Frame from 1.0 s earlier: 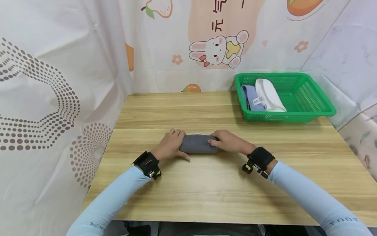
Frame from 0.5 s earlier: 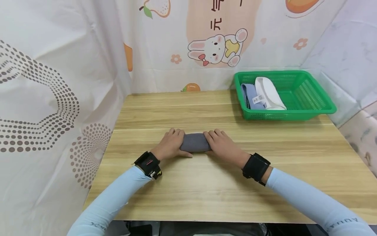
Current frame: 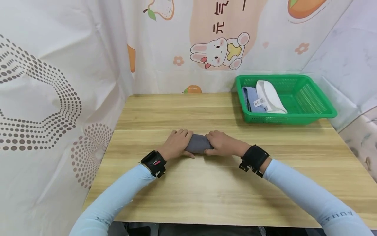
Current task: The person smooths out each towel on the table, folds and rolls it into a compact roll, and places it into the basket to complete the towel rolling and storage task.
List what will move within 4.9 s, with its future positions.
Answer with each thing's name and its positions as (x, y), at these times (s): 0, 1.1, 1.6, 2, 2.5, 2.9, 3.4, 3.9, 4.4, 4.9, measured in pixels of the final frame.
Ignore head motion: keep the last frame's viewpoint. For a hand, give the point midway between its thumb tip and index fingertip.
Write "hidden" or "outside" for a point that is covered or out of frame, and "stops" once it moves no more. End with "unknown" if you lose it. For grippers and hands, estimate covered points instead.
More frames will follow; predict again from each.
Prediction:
rolled dark gray towel: (198, 144) (196, 143) (195, 142) (194, 142) (196, 139) (229, 112) (260, 98) (255, 96) (261, 92) (264, 91)
left hand: (197, 147) (198, 146) (194, 144) (193, 144) (192, 141) (211, 127) (259, 117) stops
right hand: (207, 146) (200, 145) (203, 143) (203, 142) (207, 139) (245, 115) (279, 103) (273, 101) (277, 98) (281, 97)

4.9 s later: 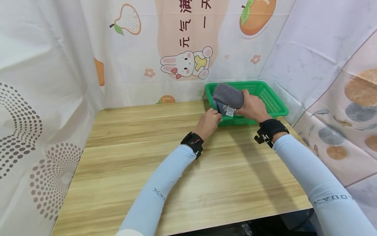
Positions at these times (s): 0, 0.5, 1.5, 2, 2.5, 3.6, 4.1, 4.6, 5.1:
rolled dark gray towel: (229, 96) (232, 96) (238, 95) (243, 92) (245, 92) (251, 90) (255, 91) (253, 92) (250, 95)
right hand: (243, 101) (246, 101) (251, 98) (254, 96) (255, 95) (262, 92) (267, 94) (264, 96) (262, 98)

